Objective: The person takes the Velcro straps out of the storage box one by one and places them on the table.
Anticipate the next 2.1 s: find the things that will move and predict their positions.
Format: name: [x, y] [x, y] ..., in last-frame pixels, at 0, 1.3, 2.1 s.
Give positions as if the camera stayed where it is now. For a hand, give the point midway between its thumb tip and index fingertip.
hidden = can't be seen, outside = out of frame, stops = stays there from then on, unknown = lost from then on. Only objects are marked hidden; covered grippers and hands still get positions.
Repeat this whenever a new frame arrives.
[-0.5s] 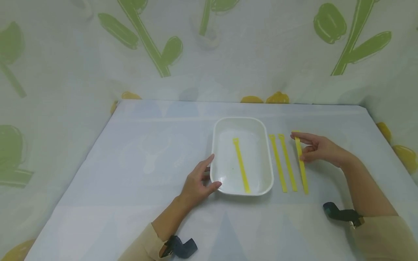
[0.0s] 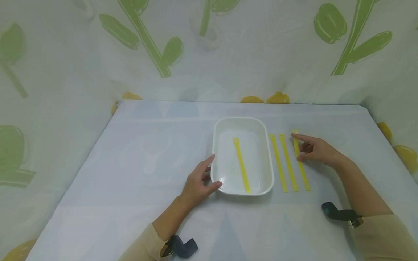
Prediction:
right hand: [293, 147] [284, 142] [263, 130]

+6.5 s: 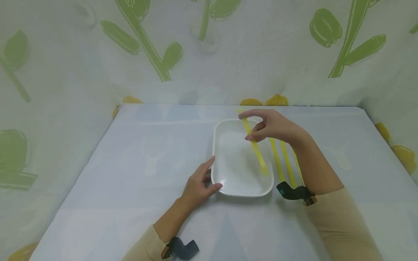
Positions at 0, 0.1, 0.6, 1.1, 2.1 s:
yellow Velcro strap: [254, 144] [258, 144] [282, 140] [305, 152] [308, 163]
right hand: [243, 129] [247, 128] [275, 124] [297, 133] [302, 146]

